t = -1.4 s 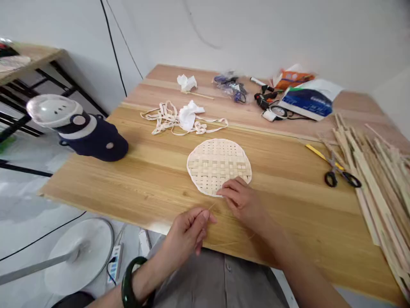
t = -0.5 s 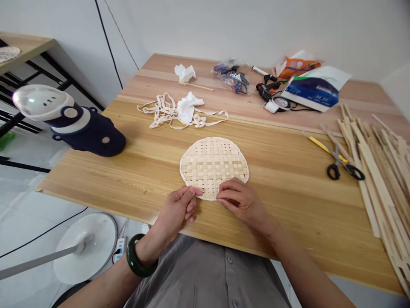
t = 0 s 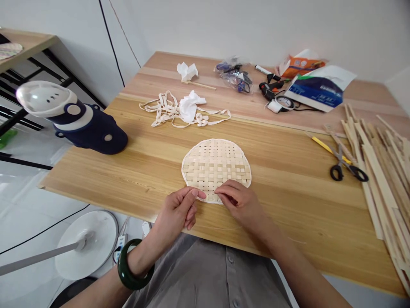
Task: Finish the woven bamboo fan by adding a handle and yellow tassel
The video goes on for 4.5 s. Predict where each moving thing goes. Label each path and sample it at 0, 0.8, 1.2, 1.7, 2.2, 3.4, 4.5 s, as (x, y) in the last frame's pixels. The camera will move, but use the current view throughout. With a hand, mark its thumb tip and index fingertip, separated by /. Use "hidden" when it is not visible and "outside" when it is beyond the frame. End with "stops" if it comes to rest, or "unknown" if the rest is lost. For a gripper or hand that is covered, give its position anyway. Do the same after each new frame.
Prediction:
thin cream thread with needle: (215, 195) (234, 210) (207, 205) (199, 207) (200, 204) (224, 204) (189, 209)
left hand: (201, 190)/(204, 200) (195, 185)/(198, 194) (174, 198)/(175, 206) (176, 201)/(165, 211) (177, 202)/(171, 192) (224, 205)/(213, 196) (152, 225)/(157, 222)
right hand: (219, 194)/(213, 196) (230, 189)/(224, 195) (246, 177)/(243, 186) (236, 185)/(236, 191) stops

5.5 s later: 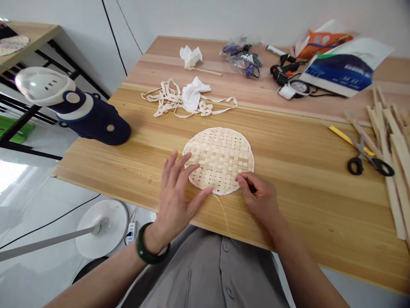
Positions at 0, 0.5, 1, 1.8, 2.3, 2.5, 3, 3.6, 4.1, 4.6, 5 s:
thin cream thread with needle: (222, 206) (220, 209) (234, 190) (234, 191) (241, 190) (242, 191) (241, 193) (243, 193) (248, 188) (258, 189) (259, 189)
left hand: (207, 187)/(200, 168) (214, 189)/(209, 166) (213, 187)/(207, 164) (218, 183)/(209, 163) (219, 183)/(210, 163) (219, 184)/(210, 163) (218, 180)/(211, 166) (224, 187)/(215, 162) (224, 185)/(216, 161) (222, 181)/(216, 162) (247, 197)/(236, 187)
right hand: (238, 179)/(236, 184) (239, 178)/(237, 184) (255, 172)/(249, 177) (253, 182)/(248, 184) (268, 178)/(261, 181) (272, 176)/(265, 182) (267, 181)/(261, 185) (271, 178)/(264, 182) (281, 166)/(275, 173) (297, 169)/(290, 175) (290, 172)/(284, 178)

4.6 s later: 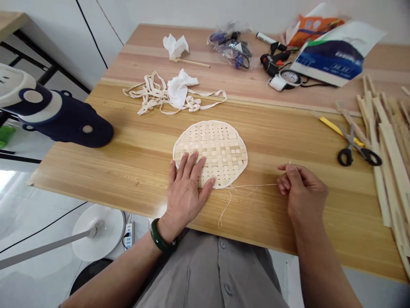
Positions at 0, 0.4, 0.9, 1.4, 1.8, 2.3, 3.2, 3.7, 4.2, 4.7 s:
round woven bamboo fan: (210, 155) (210, 154) (209, 155) (208, 156) (209, 155) (212, 154) (217, 157) (217, 156) (219, 161) (217, 166)
thin cream thread with needle: (249, 186) (250, 186) (252, 188) (252, 188) (253, 190) (254, 189) (258, 192) (258, 192) (269, 202) (259, 208)
left hand: (211, 179)/(205, 160) (237, 196)/(225, 185) (215, 190)/(219, 191) (235, 193)/(230, 183) (220, 188)/(224, 191) (206, 176)/(209, 180) (199, 180)/(194, 186) (197, 175)/(189, 192) (202, 181)/(188, 193) (191, 179)/(180, 197)
right hand: (287, 164)/(280, 170) (280, 167)/(274, 174) (293, 169)/(286, 175) (288, 169)/(282, 176) (292, 171)/(286, 177) (287, 172)/(281, 177) (296, 171)/(290, 176) (296, 172)/(289, 177) (323, 184)/(317, 186) (302, 189)/(295, 194)

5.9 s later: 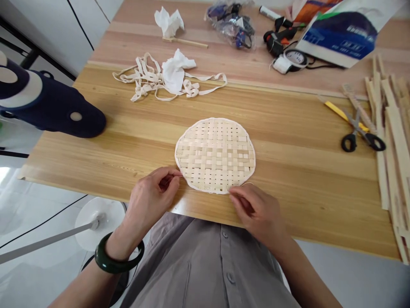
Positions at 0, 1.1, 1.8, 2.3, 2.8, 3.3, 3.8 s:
thin cream thread with needle: (221, 194) (212, 194) (241, 193) (239, 194) (239, 195) (242, 195) (243, 196)
left hand: (178, 178)/(181, 177) (170, 171)/(170, 179) unknown
right hand: (234, 196)/(229, 195) (227, 195)/(227, 200) (278, 187)/(268, 184) (275, 186)/(266, 184) (274, 188)/(265, 184) (272, 191)/(263, 185) (272, 191)/(263, 184)

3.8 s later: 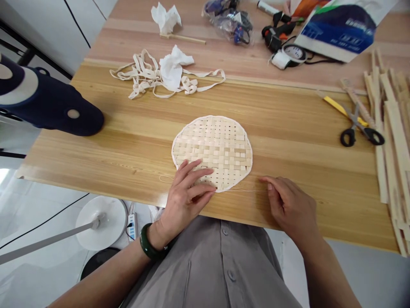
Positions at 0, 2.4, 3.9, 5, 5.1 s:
thin cream thread with needle: (242, 192) (311, 191) (271, 186) (280, 180) (280, 180)
left hand: (210, 191)/(215, 192) (208, 206)/(218, 191) (207, 207)/(217, 190) (205, 199)/(216, 188) (202, 193)/(213, 187)
right hand: (272, 186)/(262, 180) (317, 180)/(311, 172) (228, 193)/(225, 196) (255, 187)/(252, 193) (255, 188)/(252, 193)

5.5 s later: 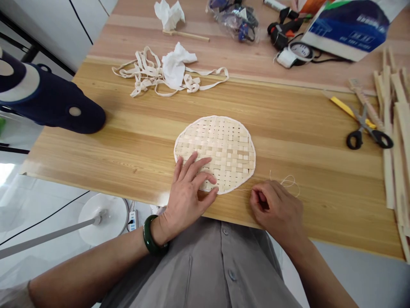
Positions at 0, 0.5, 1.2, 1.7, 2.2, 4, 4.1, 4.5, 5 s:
round woven bamboo fan: (215, 155) (215, 155) (215, 155) (215, 155) (215, 155) (215, 155) (215, 155) (217, 142) (226, 128)
thin cream thread with needle: (284, 182) (278, 182) (271, 196) (256, 203) (255, 204) hidden hidden (251, 189) (268, 184)
left hand: (215, 187)/(214, 184) (214, 188)/(214, 184) (204, 190)/(214, 188) (213, 195)/(218, 197) (210, 191)/(215, 194) (254, 199)/(285, 198) (256, 184)/(278, 180) (234, 167)/(236, 149) (242, 148)/(244, 134)
right hand: (257, 191)/(255, 196) (262, 194)/(262, 201) (257, 214)/(255, 218) (242, 234)/(235, 241) (251, 226)/(248, 232) unknown

